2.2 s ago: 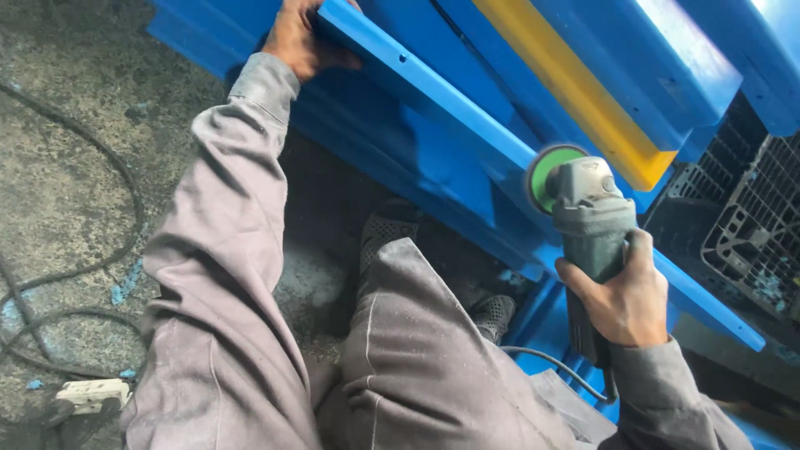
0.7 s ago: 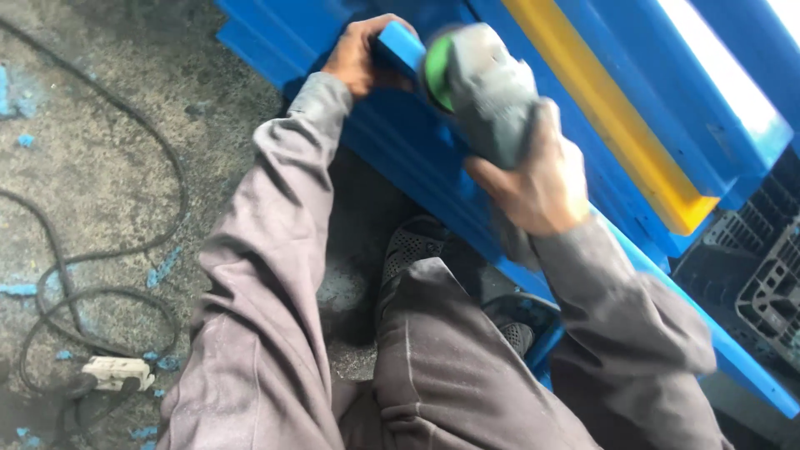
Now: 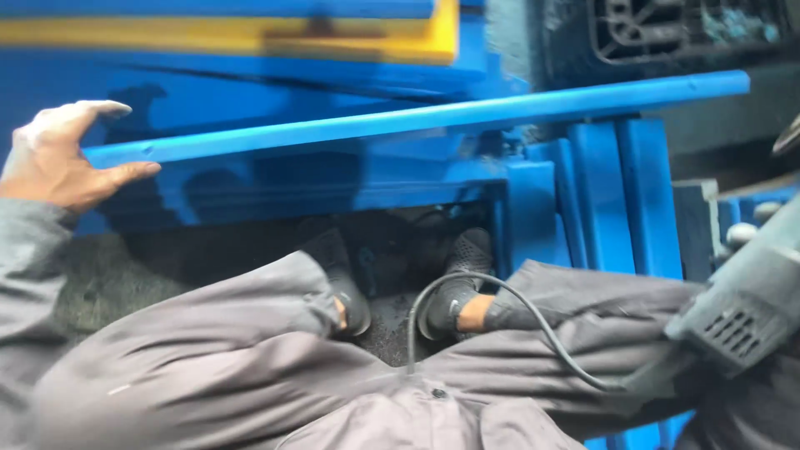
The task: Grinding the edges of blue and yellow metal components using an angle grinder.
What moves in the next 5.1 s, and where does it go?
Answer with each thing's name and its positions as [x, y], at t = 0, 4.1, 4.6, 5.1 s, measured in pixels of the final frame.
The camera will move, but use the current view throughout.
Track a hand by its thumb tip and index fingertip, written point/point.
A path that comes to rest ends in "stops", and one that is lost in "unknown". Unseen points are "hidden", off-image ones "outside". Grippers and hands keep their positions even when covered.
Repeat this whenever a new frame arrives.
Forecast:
angle grinder with green disc: [756, 288] [781, 295] [562, 162] [642, 167]
long blue metal panel: [400, 144] [414, 152] [381, 156] [398, 152]
left hand: [160, 158]/[119, 102] [401, 147]/[410, 120] [397, 145]/[385, 119] [401, 137]/[389, 118]
right hand: outside/[794, 238] outside/[771, 246] [537, 191]/[591, 148] [600, 192]/[661, 156]

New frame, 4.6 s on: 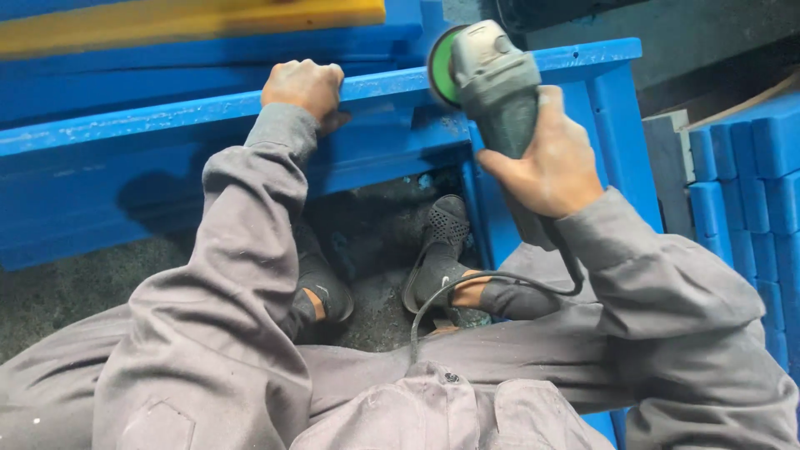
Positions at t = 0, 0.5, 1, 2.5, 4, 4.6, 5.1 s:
angle grinder with green disc: [510, 115] [605, 110] [508, 109] [687, 86] [703, 100] [443, 150] [211, 168]
long blue metal panel: [331, 131] [349, 125] [351, 125] [351, 122] [264, 166] [236, 171] [222, 173]
left hand: [346, 118]/[330, 91] [349, 108]/[333, 89] [347, 113]/[331, 91] [350, 122]/[328, 99] [185, 177]/[170, 144] [112, 180]/[82, 170] [106, 177]/[92, 160]
right hand: [487, 151]/[541, 95] [562, 143]/[625, 94] [500, 153]/[547, 95] [660, 107]/[738, 63] [657, 136]/[735, 99] [429, 184]/[460, 115] [228, 209]/[213, 135]

